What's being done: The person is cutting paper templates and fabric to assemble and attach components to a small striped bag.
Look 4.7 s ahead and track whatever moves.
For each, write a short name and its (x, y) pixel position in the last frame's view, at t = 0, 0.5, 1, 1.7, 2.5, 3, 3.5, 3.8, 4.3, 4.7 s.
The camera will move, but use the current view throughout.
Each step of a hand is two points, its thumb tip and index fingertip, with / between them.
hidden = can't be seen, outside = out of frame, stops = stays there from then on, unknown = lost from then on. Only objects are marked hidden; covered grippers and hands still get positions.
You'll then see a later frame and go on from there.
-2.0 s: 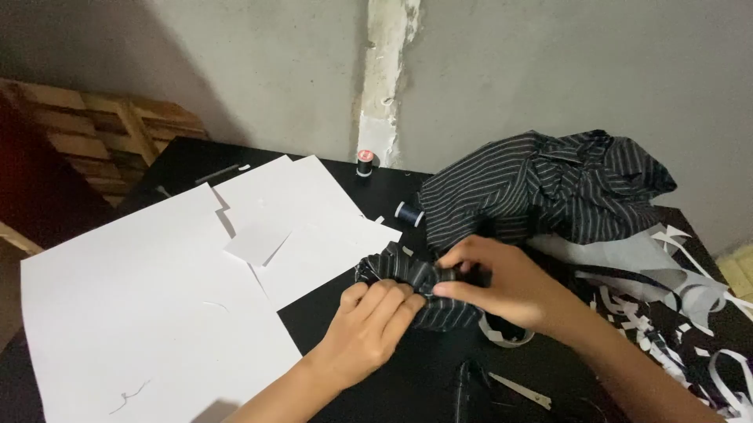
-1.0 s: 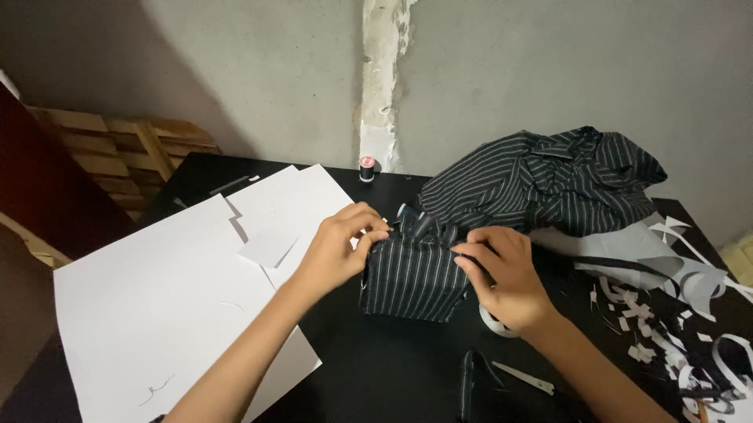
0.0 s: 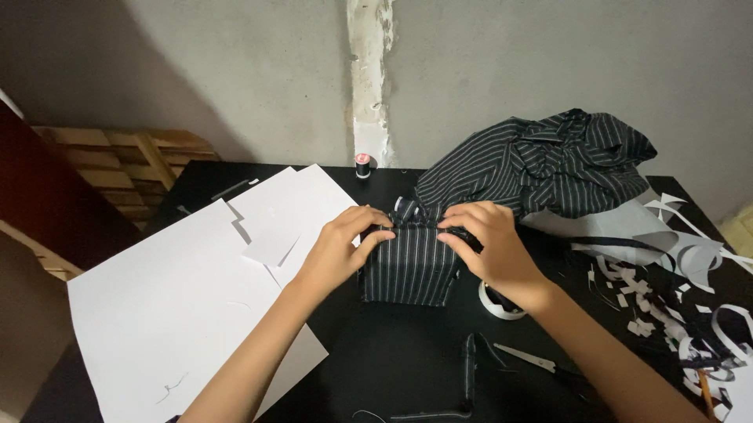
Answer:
small striped bag: (409, 261) (411, 262) (421, 261) (426, 253) (412, 245) stops
dark fabric strip: (469, 376) (469, 376) (469, 376) (469, 376) (469, 376) (469, 376) (472, 373) (430, 392) (574, 277) (739, 279)
left hand: (394, 235)/(394, 230) (395, 233)/(393, 228) (377, 224)/(385, 193) (405, 259)/(369, 218) (391, 308)/(333, 235) (364, 259)/(323, 223) outside/(416, 402) outside outside (436, 393)/(445, 355)
right hand: (442, 236)/(442, 228) (442, 227)/(446, 226) (470, 209)/(453, 194) (478, 237)/(476, 215) unknown

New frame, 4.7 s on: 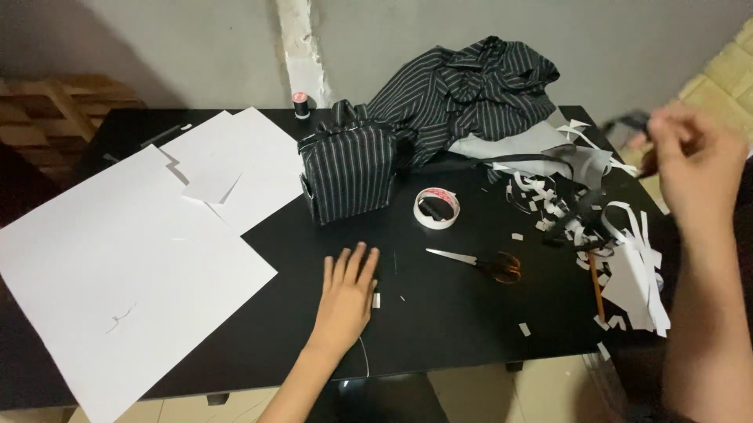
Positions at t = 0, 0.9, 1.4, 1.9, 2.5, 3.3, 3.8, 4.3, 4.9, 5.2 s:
dark fabric strip: (598, 159) (591, 232) (591, 232) (591, 232) hidden hidden hidden hidden hidden hidden
orange-handled scissors: (476, 261) (491, 215) (477, 216) (507, 226) (574, 219) (559, 232) stops
sewing needle: (395, 261) (404, 234) (401, 236) (369, 234) (410, 231) (454, 227) (589, 205) (489, 183) (478, 198) (474, 204)
black thread spool: (437, 208) (437, 208) (437, 208) (437, 208) (437, 208) (437, 208) (448, 193) (462, 174) (458, 184) (456, 194)
left hand: (369, 284)/(374, 251) (399, 220)/(403, 228) (389, 202)/(392, 197) (378, 179)/(381, 181) (291, 162)/(291, 161) (445, 217)/(445, 208) (447, 199)/(461, 199) (465, 172)/(464, 164) (461, 183)/(453, 198) (458, 193)/(458, 198)
right hand: (654, 122)/(647, 119) (462, 238)/(455, 230) (447, 231)/(442, 210) (516, 239)/(504, 209) (582, 236)/(577, 210) (463, 233)/(464, 227) (593, 213)/(591, 207) (496, 191)/(499, 189) (486, 205)/(483, 205) (481, 209)/(478, 209)

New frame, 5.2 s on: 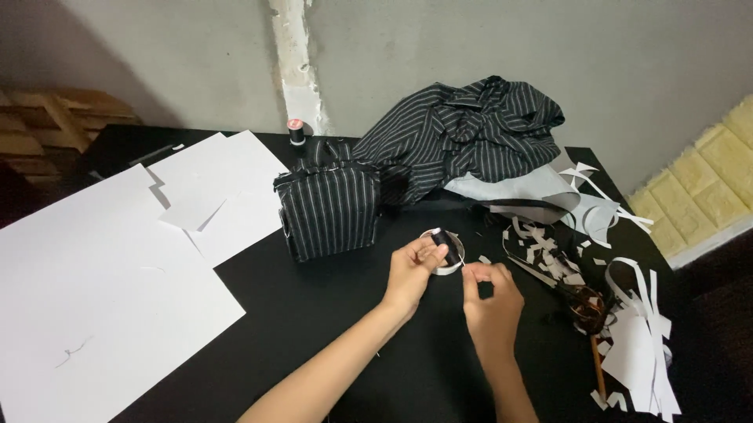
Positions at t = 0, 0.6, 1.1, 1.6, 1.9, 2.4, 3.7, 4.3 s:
white paper template: (232, 192) (232, 192) (232, 192) (226, 194) (227, 198) (125, 342) (354, 247) (349, 250)
tiny white paper scrap: (344, 355) (344, 355) (393, 284) (421, 277) stops
left hand: (444, 248)/(445, 253) (112, 348)/(92, 334) (2, 393)/outside (170, 214)/(141, 209) (179, 217)/(159, 217) (38, 385)/(35, 374) (301, 261)/(295, 260) (303, 264)/(301, 277)
right hand: (468, 270)/(464, 270) (428, 271)/(435, 260) (335, 325)/(326, 287) (232, 290)/(224, 280) (248, 288)/(237, 278) (362, 334)/(372, 224) (397, 239)/(399, 231) (551, 295)/(552, 289)

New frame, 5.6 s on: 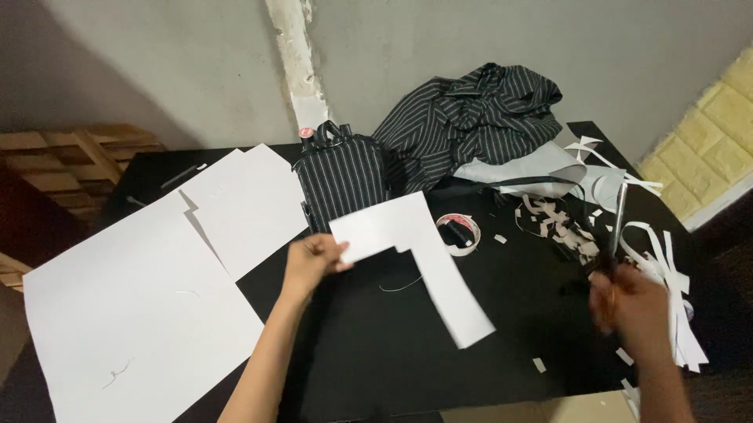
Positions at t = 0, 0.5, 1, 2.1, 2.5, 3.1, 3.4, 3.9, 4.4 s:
orange-handled scissors: (613, 253) (471, 367) (491, 379) (486, 334) (469, 324) (471, 319) (474, 325) (467, 304) (468, 301)
white paper template: (376, 228) (420, 288) (449, 296) (420, 281) (397, 275) (389, 275) (385, 270) (395, 281) (395, 276)
left hand: (347, 247)/(346, 247) (419, 291)/(415, 307) (441, 311)/(451, 303) (407, 288)/(409, 285) (383, 264)/(393, 257) (377, 269)/(383, 264) (374, 265)/(381, 259) (384, 276)/(391, 271) (387, 274)/(393, 267)
right hand: (590, 278)/(589, 288) (484, 367)/(471, 417) (468, 365)/(471, 390) (495, 350)/(480, 381) (478, 338)/(479, 381) (484, 336)/(491, 369) (490, 336)/(496, 373) (463, 333)/(484, 351) (463, 333)/(480, 345)

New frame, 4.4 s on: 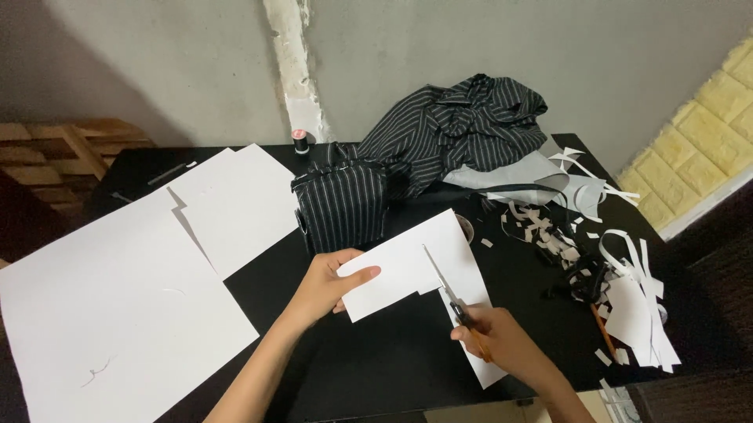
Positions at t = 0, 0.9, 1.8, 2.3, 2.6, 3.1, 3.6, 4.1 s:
orange-handled scissors: (453, 301) (457, 292) (479, 259) (481, 259) (481, 259) (485, 263) (479, 315) (446, 309)
white paper template: (384, 275) (402, 280) (353, 262) (349, 239) (352, 244) (365, 252) (370, 247) (385, 263)
left hand: (376, 272)/(382, 266) (392, 277)/(396, 275) (346, 264)/(335, 263) (337, 248)/(325, 246) (325, 251)/(321, 255) (338, 269)/(341, 270) (343, 267)/(345, 271) (362, 280)/(361, 292)
right hand: (448, 332)/(464, 344) (454, 317)/(449, 329) (472, 269)/(492, 270) (381, 231)/(382, 232) (398, 235)/(395, 240) (491, 290)/(506, 284) (481, 336)/(478, 336) (454, 340)/(439, 340)

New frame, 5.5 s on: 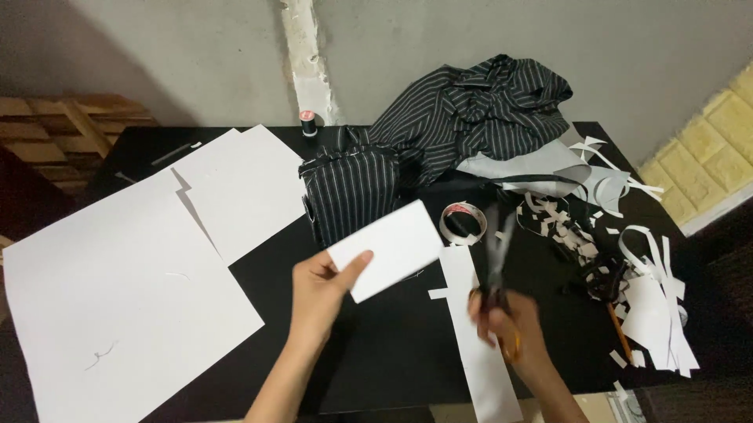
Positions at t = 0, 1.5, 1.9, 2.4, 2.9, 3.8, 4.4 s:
orange-handled scissors: (495, 286) (459, 302) (484, 292) (486, 288) (470, 309) (487, 283) (487, 283)
white paper template: (386, 250) (397, 269) (353, 235) (354, 223) (352, 243) (344, 320) (344, 320)
long white paper offcut: (479, 335) (479, 335) (479, 335) (479, 335) (484, 312) (522, 281) (549, 308)
white tape roll: (462, 223) (462, 223) (462, 223) (462, 223) (462, 223) (462, 223) (463, 205)
left hand: (369, 258)/(367, 258) (383, 269)/(382, 261) (333, 238)/(331, 238) (334, 225)/(313, 243) (329, 252)/(316, 251) (312, 323)/(292, 302) (423, 217)/(443, 196)
right hand: (478, 305)/(474, 319) (462, 317)/(465, 341) (465, 301)/(485, 325) (467, 300)/(484, 327) (477, 327)/(481, 320) (519, 277)/(516, 268) (453, 221)/(462, 205)

